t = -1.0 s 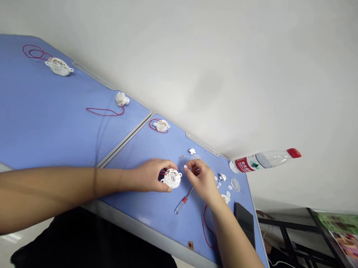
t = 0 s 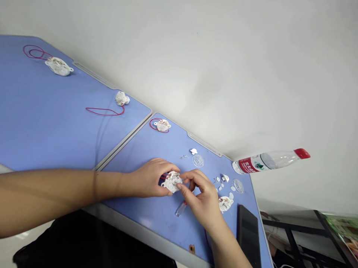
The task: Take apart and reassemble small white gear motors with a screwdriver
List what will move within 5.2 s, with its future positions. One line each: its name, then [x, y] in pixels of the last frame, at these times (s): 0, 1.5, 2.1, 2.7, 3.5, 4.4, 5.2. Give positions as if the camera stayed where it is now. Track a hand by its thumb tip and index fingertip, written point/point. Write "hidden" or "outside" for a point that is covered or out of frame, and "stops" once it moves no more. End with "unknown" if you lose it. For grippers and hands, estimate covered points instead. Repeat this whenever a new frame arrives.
white gear motor with red wires: [173, 182] [173, 181] [174, 182] [173, 184] [173, 186] [172, 188] [171, 189]
tiny metal pin: hidden [188, 158] [180, 172] [177, 176] [176, 178] [174, 179] [174, 181]
left hand: [169, 192]/[178, 177] [169, 194]/[178, 175] [172, 196]/[179, 177] [172, 197]/[176, 179] [171, 199]/[175, 181] [172, 202]/[173, 185] [171, 203]/[169, 188]
right hand: [180, 182]/[179, 180] [191, 159]/[188, 161] [181, 173]/[181, 174] [180, 175]/[178, 178] [179, 178]/[176, 181] [179, 181]/[176, 186] [176, 183]/[176, 187]

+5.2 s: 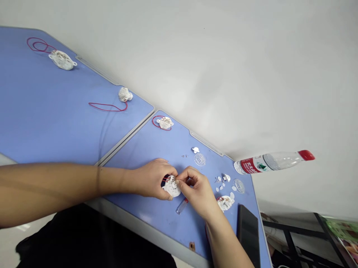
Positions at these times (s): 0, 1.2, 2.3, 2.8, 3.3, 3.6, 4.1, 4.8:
left hand: [172, 200]/[170, 185] [170, 197]/[173, 183] [170, 192]/[176, 177] [171, 192]/[178, 177] [171, 192]/[178, 176] [172, 194]/[178, 177] [171, 192]/[179, 178] [170, 190]/[178, 178]
right hand: [178, 180]/[178, 184] [174, 183]/[177, 184] [183, 174]/[178, 178] [186, 176]/[178, 176] [186, 176]/[179, 177] [185, 177]/[179, 180] [183, 178]/[181, 182] [181, 177]/[181, 182]

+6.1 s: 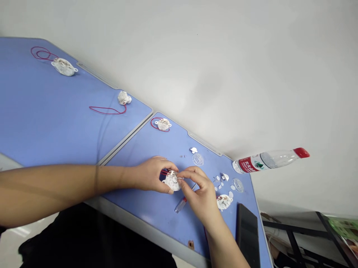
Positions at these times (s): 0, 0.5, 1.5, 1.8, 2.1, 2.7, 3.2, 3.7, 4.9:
left hand: [171, 193]/[177, 175] [171, 191]/[178, 175] [172, 194]/[178, 177] [170, 194]/[178, 177] [171, 191]/[179, 174] [173, 191]/[178, 176] [172, 193]/[179, 175] [175, 176]/[174, 173] [170, 181]/[172, 180]
right hand: [182, 179]/[176, 179] [179, 181]/[178, 182] [178, 183]/[179, 177] [181, 178]/[180, 177] [183, 175]/[183, 166] [175, 179]/[172, 175] [175, 179]/[173, 175] [174, 179]/[173, 178] [171, 183]/[171, 179]

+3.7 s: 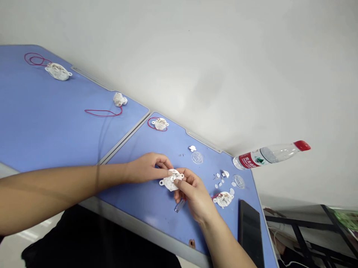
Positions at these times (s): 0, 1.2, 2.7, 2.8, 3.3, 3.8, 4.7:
left hand: [174, 175]/[173, 173] [168, 181]/[171, 180] [170, 180]/[169, 177] [167, 180]/[170, 175] [164, 181]/[168, 178] [164, 181]/[170, 176] [164, 178]/[172, 184]
right hand: [173, 178]/[171, 177] [169, 183]/[169, 179] stops

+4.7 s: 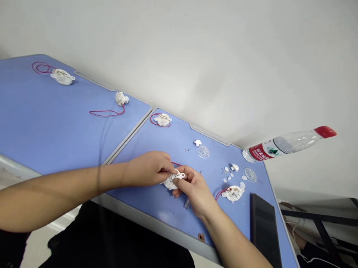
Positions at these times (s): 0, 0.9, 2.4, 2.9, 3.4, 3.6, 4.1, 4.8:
left hand: [169, 174]/[177, 179] [170, 173]/[178, 176] [171, 174]/[178, 178] [173, 175]/[178, 170] [173, 176]/[176, 172] [173, 175]/[176, 172] [173, 177]/[175, 173] [173, 177]/[174, 176]

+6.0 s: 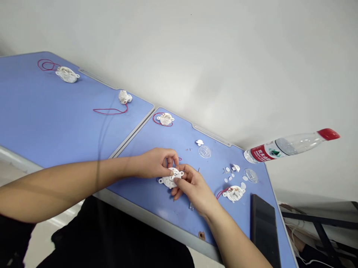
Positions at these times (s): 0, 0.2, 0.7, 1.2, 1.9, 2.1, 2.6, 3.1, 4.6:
right hand: [171, 179]/[174, 174] [171, 178]/[175, 173] [172, 181]/[174, 174] [171, 180]/[173, 174] [172, 180]/[173, 173] [172, 180]/[172, 173] [170, 184]/[172, 173] [165, 188]/[170, 173] [166, 188]/[171, 172]

